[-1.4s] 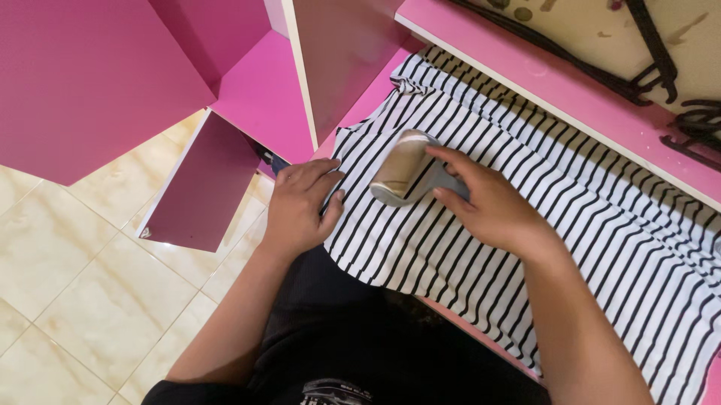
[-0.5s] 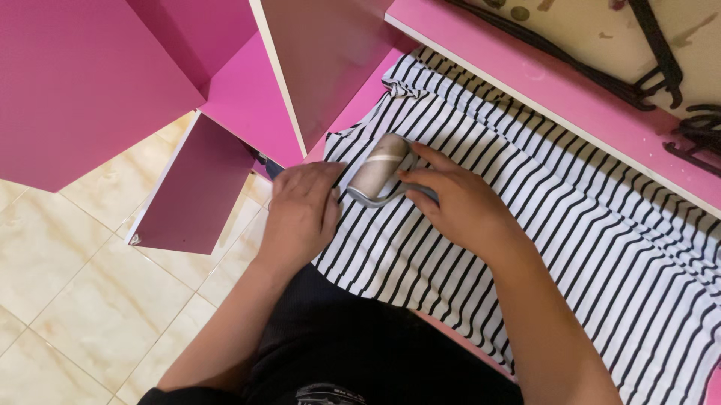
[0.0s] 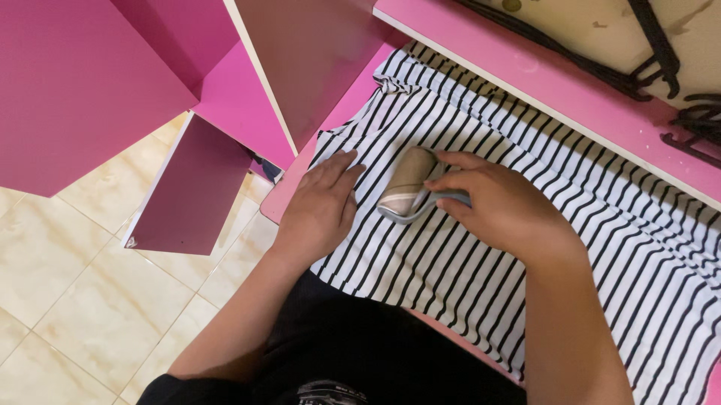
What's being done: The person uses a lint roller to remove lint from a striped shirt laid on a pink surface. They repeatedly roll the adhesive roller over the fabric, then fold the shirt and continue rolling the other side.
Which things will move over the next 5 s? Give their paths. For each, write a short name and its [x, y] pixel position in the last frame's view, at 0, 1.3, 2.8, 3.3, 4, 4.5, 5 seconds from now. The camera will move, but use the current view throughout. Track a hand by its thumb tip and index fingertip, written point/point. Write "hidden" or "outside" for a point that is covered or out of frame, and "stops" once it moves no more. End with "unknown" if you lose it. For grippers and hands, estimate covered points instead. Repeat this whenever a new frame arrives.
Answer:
gray lint roller: [416, 188] [458, 205] [514, 242] [521, 250] [580, 276] [604, 294] [604, 293]
left hand: [350, 196]/[359, 168] [362, 195]/[361, 164] [417, 213]/[423, 181] [418, 214]/[424, 182] [485, 264]/[496, 225] stops
right hand: [439, 206]/[432, 190] [474, 219]/[469, 202] [528, 254]/[522, 206] [528, 254]/[536, 223] [592, 287]/[599, 244] [619, 304]/[621, 268] [628, 308]/[627, 274]

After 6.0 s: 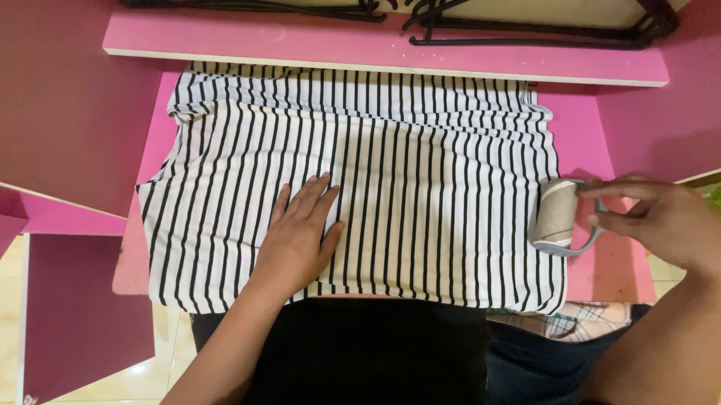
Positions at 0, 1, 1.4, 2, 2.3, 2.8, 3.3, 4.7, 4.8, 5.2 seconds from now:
gray lint roller: [568, 217] [209, 256] [136, 259] [173, 257] [239, 254] [239, 246] [323, 236] [416, 238] [404, 236] [403, 237]
left hand: [339, 225]/[334, 189] [150, 296]/[147, 285] [140, 301]/[144, 292] [136, 300]/[142, 291] [137, 296]/[141, 290] [151, 284]/[141, 281] [157, 267]/[151, 267] [293, 245]/[286, 209] stops
right hand: [591, 221]/[590, 197] [246, 257]/[229, 242] [174, 267]/[167, 257] [213, 269]/[207, 260] [270, 261]/[265, 250] [278, 253]/[270, 241] [341, 241]/[337, 202] [427, 241]/[428, 208] [420, 240]/[418, 206] [422, 241]/[420, 208]

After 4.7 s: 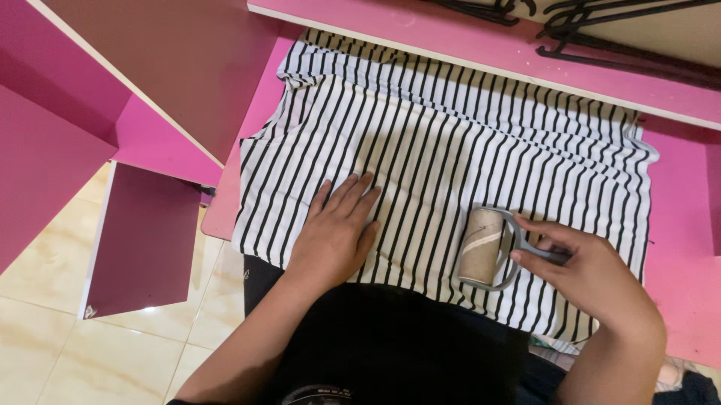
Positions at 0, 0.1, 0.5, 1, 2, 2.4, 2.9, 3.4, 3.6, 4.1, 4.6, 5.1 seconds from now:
gray lint roller: [493, 249] [482, 244] [479, 245] [488, 243] [630, 285] [399, 252] [283, 244] [340, 246] [407, 255] [405, 255] [466, 263] [511, 273]
left hand: [374, 226]/[375, 189] [374, 226]/[374, 188] [374, 225]/[374, 188] [373, 224]/[374, 188] [374, 223]/[375, 193] [259, 211]/[260, 196] [234, 215]/[237, 202] [315, 218]/[317, 187] [324, 216]/[320, 184] [328, 215]/[322, 183] [332, 215]/[330, 184] [416, 247]/[421, 206]
right hand: [507, 254]/[511, 221] [500, 251]/[503, 217] [500, 253]/[503, 220] [509, 250]/[515, 220] [662, 300]/[674, 270] [436, 274]/[429, 213] [325, 261]/[313, 222] [377, 264]/[368, 226] [437, 272]/[434, 236] [440, 272]/[437, 240] [489, 284]/[490, 224] [532, 293]/[535, 244]

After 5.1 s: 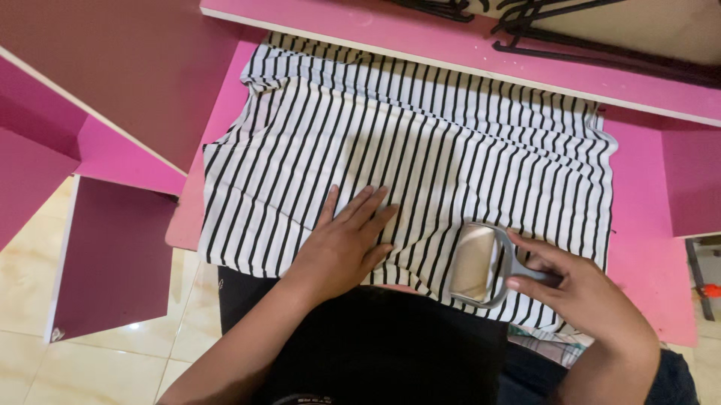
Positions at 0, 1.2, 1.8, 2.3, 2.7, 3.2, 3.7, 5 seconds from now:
gray lint roller: [486, 266] [637, 322] [643, 224] [659, 176] [650, 165] [645, 162] stops
black and white striped shirt: [410, 180] [410, 180] [406, 184] [406, 193] [413, 202] [407, 198] [410, 212] [415, 208]
left hand: [389, 246]/[392, 205] [382, 245]/[387, 207] [360, 287]/[370, 256] [324, 180]/[326, 156] [311, 100]/[306, 58] [305, 106]/[315, 70] [325, 130]/[326, 100] [314, 220]/[335, 161]
right hand: [507, 283]/[508, 235] [664, 349]/[672, 301] [652, 268]/[677, 228] [647, 210]/[666, 188] [595, 188]/[621, 157] [533, 162]/[555, 115] [526, 175]/[536, 150] [516, 230]/[530, 184]

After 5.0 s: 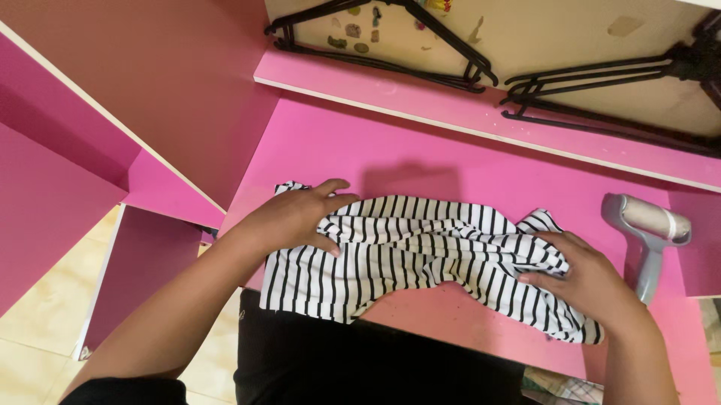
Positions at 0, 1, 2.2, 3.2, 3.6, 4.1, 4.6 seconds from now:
black and white striped shirt: [428, 247] [430, 174] [432, 251] [413, 254] [423, 244] [411, 249] [417, 229]
left hand: [336, 251]/[359, 199] [315, 174]/[323, 150] [320, 214]/[319, 192] [349, 139]/[348, 118] [323, 120]/[320, 113] [334, 150]/[339, 126] [355, 141]/[349, 108]
right hand: [522, 275]/[536, 233] [562, 237]/[568, 207] [590, 288]/[595, 256] [594, 255]/[602, 258] [631, 222]/[642, 226] [551, 234]/[569, 205] [503, 214]/[529, 185]

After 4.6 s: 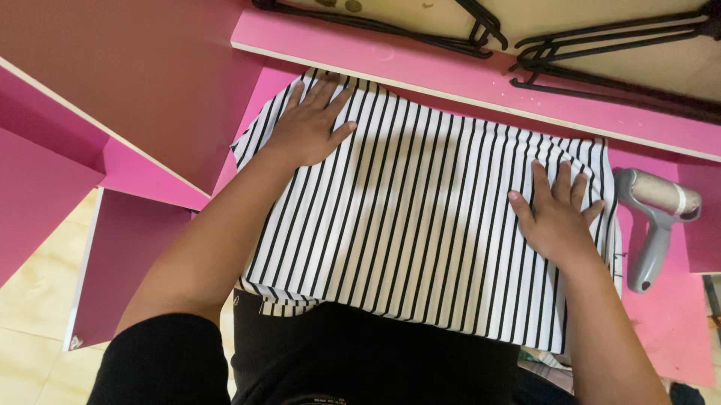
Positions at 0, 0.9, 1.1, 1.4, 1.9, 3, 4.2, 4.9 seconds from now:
gray lint roller: [659, 207] [659, 207] [659, 207] [663, 209] [542, 222] [227, 246] [203, 259] [214, 226]
left hand: [353, 124]/[345, 87] [392, 202]/[386, 161] [386, 237]/[384, 194] [337, 234]/[330, 193] [311, 231]/[293, 189] [322, 263]/[327, 236] [202, 305]/[193, 260] [217, 261]/[209, 225]
right hand: [512, 196]/[539, 164] [588, 232]/[621, 210] [613, 243]/[640, 224] [673, 274]/[669, 268] [599, 268]/[622, 249] [322, 298]/[326, 249] [280, 328]/[246, 289] [277, 329]/[242, 294]

